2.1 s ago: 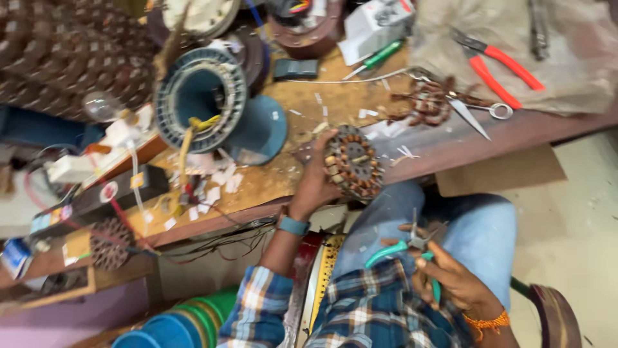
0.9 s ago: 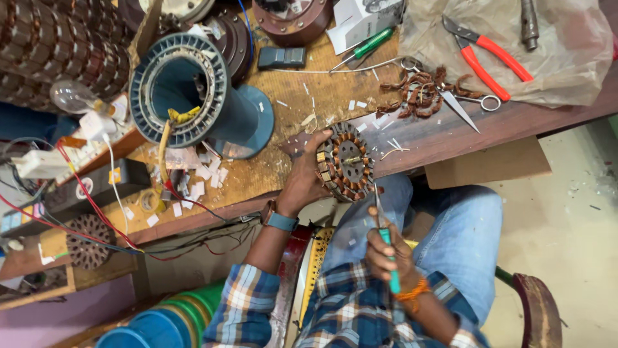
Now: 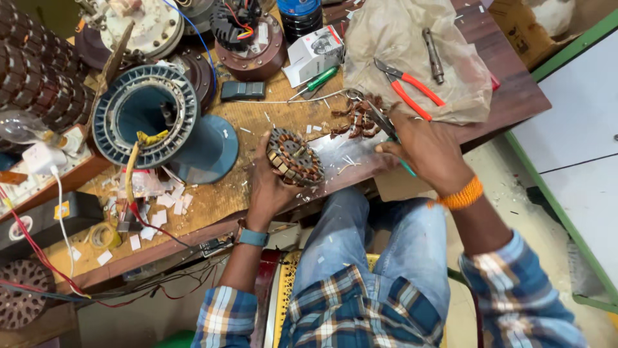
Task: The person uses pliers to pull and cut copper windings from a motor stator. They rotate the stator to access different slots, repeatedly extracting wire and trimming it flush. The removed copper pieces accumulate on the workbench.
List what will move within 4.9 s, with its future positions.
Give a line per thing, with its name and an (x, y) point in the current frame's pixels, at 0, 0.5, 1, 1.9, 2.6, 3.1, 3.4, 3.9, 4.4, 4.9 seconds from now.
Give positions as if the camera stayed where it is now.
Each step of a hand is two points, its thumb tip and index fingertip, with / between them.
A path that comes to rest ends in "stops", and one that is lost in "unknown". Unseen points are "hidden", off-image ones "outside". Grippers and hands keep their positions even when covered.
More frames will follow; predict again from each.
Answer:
teal-handled long-nose pliers: (391, 134) (352, 206) (334, 206) (334, 216) (332, 216) (357, 207) (404, 161) (397, 142) (349, 215) (345, 215)
small tuft of copper wire: hidden hidden hidden hidden hidden (326, 199) (383, 126) hidden hidden hidden
left hand: (313, 187)/(266, 132) (316, 195)/(275, 134) (315, 195)/(270, 135) (315, 198)/(268, 135) (305, 192)/(268, 144) (294, 177)/(274, 137) (317, 185)/(281, 131) (322, 198)/(288, 141) (318, 193)/(280, 142) (319, 198)/(282, 147)
right hand: (384, 146)/(396, 118) (363, 211)/(358, 195) (346, 205)/(343, 194) (334, 225)/(335, 204) (318, 230)/(317, 234) (355, 215)/(355, 200) (386, 165)/(396, 153) (407, 146)/(406, 127) (363, 218)/(357, 201) (359, 219)/(358, 203)

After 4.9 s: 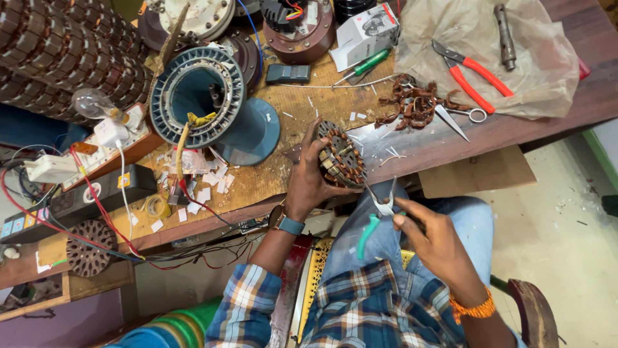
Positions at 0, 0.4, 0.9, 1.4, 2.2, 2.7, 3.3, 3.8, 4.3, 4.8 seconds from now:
teal-handled long-nose pliers: (383, 212) (382, 211) (369, 213) (376, 217) (377, 220) (449, 161) (410, 164) (397, 194) (385, 215) (391, 218)
left hand: (357, 192)/(325, 137) (355, 194)/(325, 141) (338, 179)/(330, 161) (355, 188)/(320, 142) (330, 173)/(323, 150) (344, 179)/(325, 143) (367, 184)/(324, 122) (371, 191)/(321, 131) (362, 189)/(326, 146) (366, 196)/(332, 158)
right hand: (399, 218)/(398, 200) (395, 216)/(394, 198) (365, 227)/(357, 218) (371, 235)/(361, 224) (379, 235)/(367, 238) (429, 159)/(448, 151) (427, 167)/(420, 150) (409, 195)/(398, 180) (395, 220)/(385, 204) (402, 223)/(391, 193)

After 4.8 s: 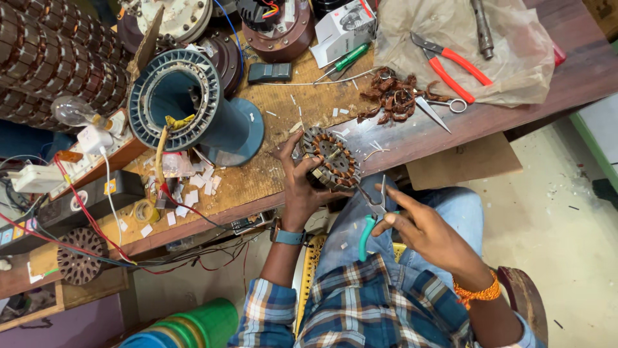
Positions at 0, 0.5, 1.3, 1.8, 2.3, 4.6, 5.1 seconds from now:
teal-handled long-nose pliers: (378, 213) (367, 207) (371, 203) (370, 202) (404, 156) hidden (381, 205)
left hand: (352, 192)/(315, 155) (348, 188)/(317, 156) (350, 182)/(316, 143) (347, 187)/(318, 155) (352, 192)/(317, 152) (326, 140)/(299, 115) (356, 200)/(332, 156)
right hand: (388, 217)/(377, 188) (372, 219)/(374, 198) (361, 204)/(364, 200) (377, 212)/(352, 208) (382, 156)/(395, 142) unknown

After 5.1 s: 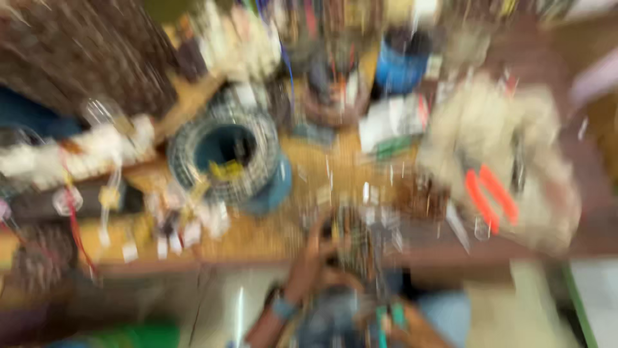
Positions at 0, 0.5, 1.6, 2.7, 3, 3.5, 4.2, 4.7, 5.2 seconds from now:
round motor stator with copper windings: (352, 246) (348, 246) (351, 237) (361, 228) (362, 230) (362, 228) (358, 236) stops
teal-handled long-nose pliers: (388, 307) (377, 316) (469, 236) (542, 200) (517, 205) stops
red-handled wire cutters: (475, 176) (475, 176) (475, 176) (475, 176) (475, 176) (480, 162) (411, 292) (368, 285) (360, 278)
left hand: (358, 284)/(350, 238) (355, 297)/(341, 240) (362, 281)/(345, 233) (363, 226)/(394, 216) (369, 231)/(375, 193) (364, 237)/(354, 205) (389, 301)/(398, 334) (353, 253)/(341, 204) (347, 246)/(361, 232)
right hand: (378, 298)/(368, 280) (385, 328)/(349, 313) (459, 233)/(475, 201) (478, 168)/(488, 155) (507, 141)/(506, 139) (495, 172)/(499, 154) (424, 312)/(425, 285) (388, 305)/(386, 282) (379, 304)/(373, 279)

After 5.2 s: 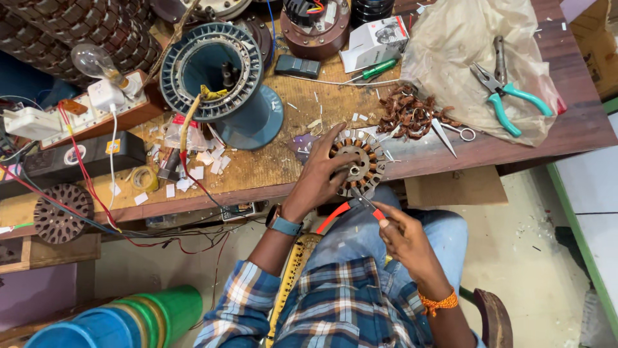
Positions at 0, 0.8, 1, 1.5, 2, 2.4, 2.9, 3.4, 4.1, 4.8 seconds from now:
round motor stator with copper windings: (356, 162) (352, 158) (352, 158) (352, 158) (352, 158) (352, 158) (352, 158) (356, 159) (360, 160) (354, 144)
red-handled wire cutters: (360, 203) (363, 203) (362, 204) (361, 201) (369, 203) (375, 209) (364, 208) (372, 204) (365, 201) (360, 193)
left hand: (345, 176)/(356, 159) (340, 241)/(338, 224) (354, 252)/(355, 236) (338, 255)/(325, 261) (344, 232)/(342, 226) (370, 224)/(364, 213) (360, 216)/(371, 216) (374, 163)/(350, 123) (373, 172)/(368, 127) (343, 245)/(344, 217)
right hand: (380, 224)/(373, 206) (383, 236)/(394, 196) (377, 226)/(371, 206) (359, 227)/(347, 229) (371, 220)/(371, 218) (387, 227)/(385, 214) (378, 226)/(377, 206) (394, 223)/(392, 205) (380, 220)/(380, 200) (373, 216)/(377, 196)

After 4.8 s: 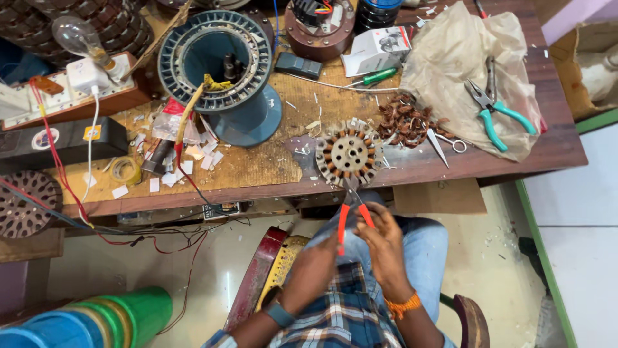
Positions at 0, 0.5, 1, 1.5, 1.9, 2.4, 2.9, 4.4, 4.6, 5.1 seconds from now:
round motor stator with copper windings: (349, 154) (349, 154) (336, 145) (339, 150) (339, 150) (340, 148) (334, 154) (330, 149) stops
red-handled wire cutters: (351, 198) (351, 192) (359, 208) (375, 215) (368, 209) (352, 218) (337, 202) (338, 196) stops
left hand: (330, 249)/(332, 220) (326, 243)/(323, 233) (343, 141)/(336, 116) (333, 193)/(332, 186) (342, 218)/(356, 232) (357, 152)/(368, 127) (339, 164)/(344, 145) (334, 252)/(328, 237) (337, 246)/(324, 245) (353, 161)/(346, 104)
right hand: (362, 221)/(366, 202) (344, 212)/(337, 219) (364, 217)/(368, 210) (384, 235)/(380, 218) (382, 226)/(381, 209) (377, 238)/(369, 223) (356, 220)/(347, 208) (353, 217)/(349, 198) (343, 215)/(321, 220) (338, 218)/(324, 225)

